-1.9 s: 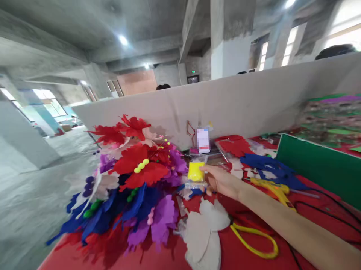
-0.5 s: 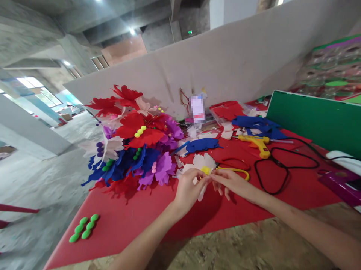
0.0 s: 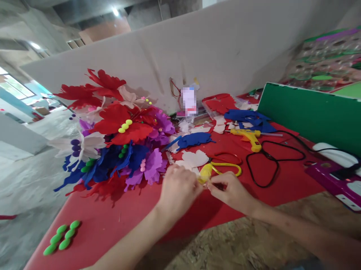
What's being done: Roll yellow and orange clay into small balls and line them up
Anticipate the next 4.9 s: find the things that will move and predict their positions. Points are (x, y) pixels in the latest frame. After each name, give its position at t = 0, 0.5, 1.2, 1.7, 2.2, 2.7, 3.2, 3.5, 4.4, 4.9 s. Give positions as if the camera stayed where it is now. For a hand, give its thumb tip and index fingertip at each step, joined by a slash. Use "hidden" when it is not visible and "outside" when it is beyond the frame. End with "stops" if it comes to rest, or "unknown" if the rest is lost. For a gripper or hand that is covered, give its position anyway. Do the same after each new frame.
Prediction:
clear zip bag of yellow clay: (205, 174) (208, 179) (202, 169) (201, 168) (202, 171) (203, 179) (207, 176) (208, 182) (213, 182) (212, 201)
yellow clay lump: hidden hidden hidden hidden hidden hidden hidden hidden (191, 192) (190, 207)
left hand: (194, 180)/(196, 190) (194, 177)/(199, 185) (191, 166)/(195, 168) (195, 167)/(199, 165) (200, 172)/(202, 169) (199, 182)/(203, 179) (197, 178)/(206, 172) (203, 188)/(206, 179) (193, 195)/(200, 190) (197, 201)/(203, 208)
right hand: (208, 186)/(220, 194) (202, 182)/(201, 159) (206, 170)/(202, 167) (203, 167)/(203, 167) (208, 169)/(208, 175) (207, 174)/(208, 178) (203, 178)/(213, 179) (208, 179)/(215, 182) (209, 188)/(222, 190) (205, 208)/(222, 207)

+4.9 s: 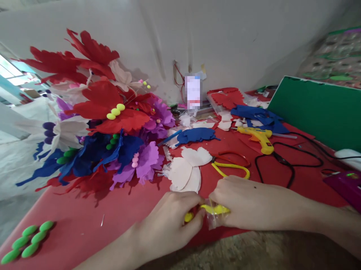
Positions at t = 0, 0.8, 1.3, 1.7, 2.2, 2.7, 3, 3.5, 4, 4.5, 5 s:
clear zip bag of yellow clay: (217, 211) (221, 194) (221, 194) (221, 194) (221, 194) (221, 194) (221, 194) (221, 194) (221, 194) (221, 194) (218, 180)
stack of white felt wings: (186, 170) (186, 170) (185, 172) (185, 177) (185, 180) (184, 161) (175, 145) (173, 149) stops
yellow clay lump: (188, 218) (161, 214) (169, 219) (170, 219) (170, 220) (171, 229) (172, 227) (172, 188) hidden hidden hidden
left hand: (198, 211)/(205, 220) (181, 201)/(168, 218) (180, 201)/(183, 182) (183, 202)/(184, 183) (183, 205)/(184, 185) (185, 215)/(196, 202) (191, 213)/(200, 210) (173, 161)/(184, 160) (191, 154)/(204, 149) (178, 208)/(181, 182) (179, 200)/(193, 191)
right hand: (208, 222)/(232, 222) (204, 180)/(198, 172) (192, 154)/(192, 148) (175, 151)/(178, 159) (180, 168)/(181, 164) (176, 153)/(177, 149) (174, 137)/(175, 133) (182, 157)/(169, 146) (180, 157)/(175, 130) (231, 210)/(214, 196) (215, 197)/(201, 179)

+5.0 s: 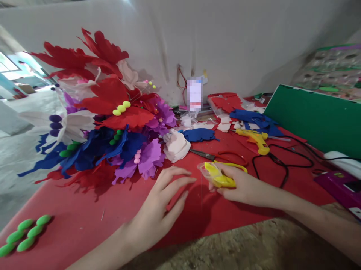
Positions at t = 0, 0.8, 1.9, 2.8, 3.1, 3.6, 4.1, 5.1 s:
clear zip bag of yellow clay: (219, 176) (206, 186) (205, 191) (211, 195) (225, 181) (219, 189) (225, 184) (226, 180)
yellow clay lump: hidden hidden hidden hidden hidden (182, 185) (175, 172) hidden
left hand: (182, 192)/(196, 184) (187, 186)/(200, 183) (208, 196)/(207, 189) (205, 205)/(196, 203) (173, 169)/(168, 190) (202, 184)/(198, 192) (175, 162)/(175, 178) (187, 182)/(195, 173)
right hand: (216, 191)/(202, 175) (196, 194)/(202, 198) (201, 203)/(197, 199) (201, 218)/(203, 209) (215, 192)/(217, 197) (207, 196)/(211, 204) (212, 190)/(221, 202) (215, 182)/(223, 194)

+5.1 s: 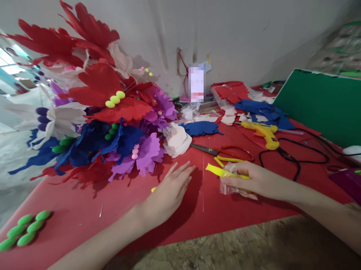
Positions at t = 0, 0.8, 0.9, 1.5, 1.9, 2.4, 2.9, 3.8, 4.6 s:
clear zip bag of yellow clay: (230, 177) (226, 189) (225, 189) (224, 189) (214, 190) (216, 190) (213, 198) (208, 200) (207, 193)
left hand: (187, 179)/(196, 169) (205, 178)/(212, 168) (205, 177)/(211, 172) (200, 176)/(214, 180) (206, 186)/(211, 180) (204, 190)/(216, 180) (208, 210)/(218, 199) (207, 213)/(223, 198) (196, 199)/(204, 193)
right hand: (218, 180)/(226, 192) (222, 180)/(218, 196) (217, 176)/(218, 198) (207, 161)/(212, 200) (202, 181)/(196, 181) (221, 225)/(225, 225) (218, 230)/(228, 230) (215, 244)/(205, 225) (230, 262)/(239, 214)

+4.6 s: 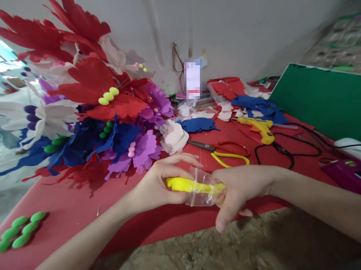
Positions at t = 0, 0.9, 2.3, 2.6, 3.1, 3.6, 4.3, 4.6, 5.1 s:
clear zip bag of yellow clay: (202, 188) (201, 172) (210, 182) (212, 186) (216, 188) (229, 176) (229, 186) (225, 178) (235, 211)
yellow clay lump: hidden hidden (185, 180) (192, 187) (186, 187) (173, 175) (162, 151) (178, 152) (182, 162)
left hand: (192, 194)/(200, 188) (204, 183)/(210, 178) (205, 189)/(208, 186) (207, 190)/(205, 194) (204, 186)/(203, 194) (193, 194)/(176, 173) (165, 128)/(164, 153) (176, 137)/(186, 130) (199, 154)/(201, 166)
right hand: (224, 252)/(234, 207) (197, 205)/(206, 190) (210, 204)/(238, 200) (213, 216)/(226, 200) (225, 214)/(244, 198) (238, 194)/(244, 191) (240, 215)/(251, 207) (218, 208)/(221, 198) (214, 240)/(221, 230)

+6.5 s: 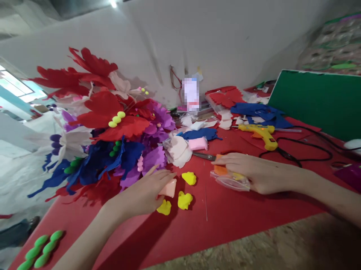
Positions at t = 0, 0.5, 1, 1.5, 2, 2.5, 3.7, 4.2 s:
clear zip bag of yellow clay: (232, 180) (227, 171) (229, 176) (229, 173) (232, 142) (181, 108) (206, 158) (213, 158)
orange clay packet: (221, 168) (218, 161) (221, 161) (221, 159) (218, 141) (171, 107) (174, 114) (174, 114)
pink clay packet: (197, 144) (203, 142) (194, 126) (186, 114) (185, 117) stops
peach clay packet: (169, 187) (198, 141) (187, 128) (178, 118) (178, 121) stops
left hand: (157, 195)/(176, 179) (199, 147)/(200, 136) unknown
right hand: (240, 177)/(220, 176) (226, 173)/(215, 169) (232, 175)/(222, 175) (229, 174)/(217, 168) (218, 149)/(214, 141) (171, 101)/(171, 108) (211, 163)/(213, 168) (223, 155)/(224, 163)

